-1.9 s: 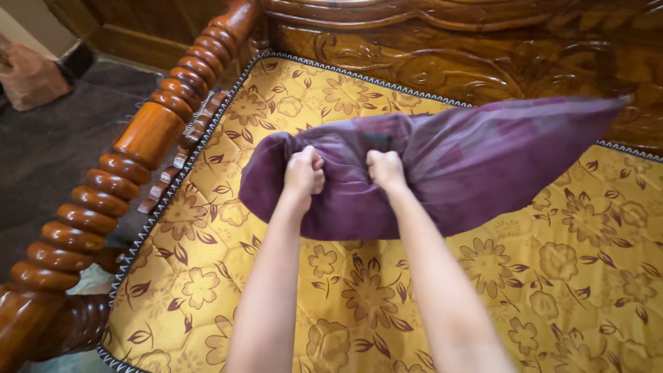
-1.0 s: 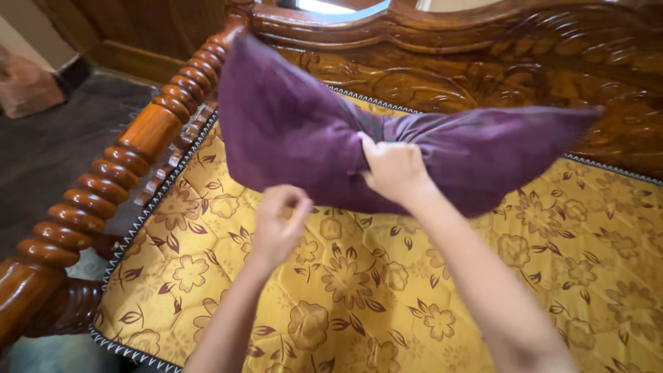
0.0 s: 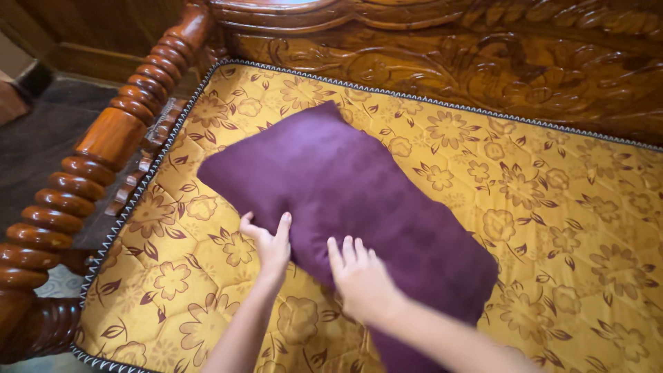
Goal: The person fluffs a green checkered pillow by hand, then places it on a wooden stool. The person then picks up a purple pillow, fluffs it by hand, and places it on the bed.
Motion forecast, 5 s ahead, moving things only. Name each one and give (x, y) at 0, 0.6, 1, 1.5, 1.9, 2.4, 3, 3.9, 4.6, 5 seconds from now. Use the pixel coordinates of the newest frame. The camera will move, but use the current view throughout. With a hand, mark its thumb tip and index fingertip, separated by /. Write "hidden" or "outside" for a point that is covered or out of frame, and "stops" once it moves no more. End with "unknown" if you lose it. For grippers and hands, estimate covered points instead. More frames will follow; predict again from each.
purple pillow: (352, 218) (388, 166) (366, 174) (362, 186) (366, 192) (326, 172) (332, 179) (329, 146) (360, 154) (350, 173)
left hand: (285, 213)/(252, 210) (379, 127)/(362, 115) (368, 140)/(360, 137) (373, 152)/(359, 151) (364, 196)/(367, 148) (348, 174)/(333, 128) (400, 167)/(388, 181) (338, 115)/(335, 133) (264, 131)/(265, 142) (307, 141)/(308, 156)
right hand: (352, 291)/(336, 238) (433, 141)/(415, 108) (545, 107)/(527, 119) (424, 171)/(426, 184) (430, 187)/(447, 147) (503, 72)/(501, 98) (403, 132)/(400, 150) (441, 145)/(435, 157) (322, 111)/(324, 118) (330, 143)/(327, 160)

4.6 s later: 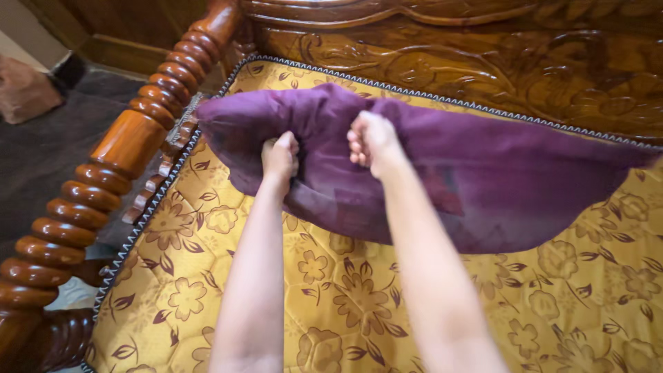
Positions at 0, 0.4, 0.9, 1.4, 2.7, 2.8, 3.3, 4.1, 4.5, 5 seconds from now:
purple pillow: (399, 171) (387, 193) (377, 193) (361, 183) (377, 193) (386, 197) (380, 201) (396, 193) (386, 194) (382, 188)
left hand: (293, 138)/(294, 150) (341, 155)/(341, 173) (314, 144)/(335, 136) (397, 149)/(418, 132) (319, 133)/(325, 114) (317, 136)/(328, 116) (318, 147)/(344, 131) (210, 132)/(234, 106) (215, 129)/(241, 103) (253, 99)/(253, 76)
right hand: (360, 122)/(362, 131) (364, 155)/(360, 173) (529, 175)/(531, 120) (469, 163)/(456, 140) (588, 156)/(551, 105) (577, 163)/(544, 101) (381, 161)/(376, 140) (297, 94)/(299, 52) (296, 125)/(295, 109) (306, 117)/(300, 102)

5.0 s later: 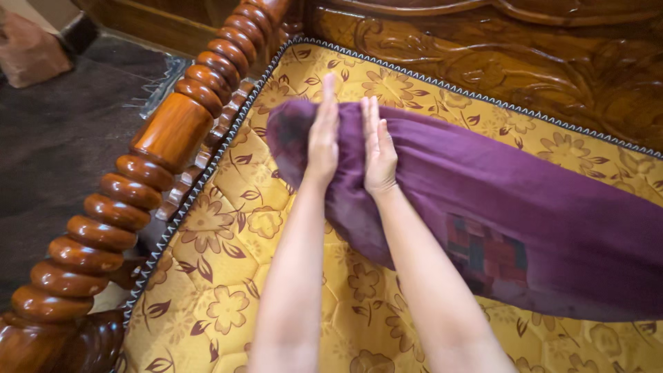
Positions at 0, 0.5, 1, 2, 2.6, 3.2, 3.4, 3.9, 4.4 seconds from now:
purple pillow: (461, 212) (461, 227) (457, 221) (392, 191) (366, 205) (354, 275) (379, 270) (407, 268) (407, 268)
left hand: (332, 101)/(329, 69) (300, 116)/(302, 88) (334, 121)/(328, 94) (477, 185)/(483, 202) (395, 232)/(400, 255) (290, 321)/(308, 299) (306, 284)/(329, 266) (303, 163)/(295, 153) (302, 142)/(312, 121)
right hand: (384, 123)/(371, 101) (404, 90)/(374, 50) (358, 116)/(342, 98) (482, 163)/(469, 175) (529, 289)/(589, 239) (479, 254)/(483, 233) (503, 275)/(491, 253) outside/(647, 197) (614, 194)/(574, 174)

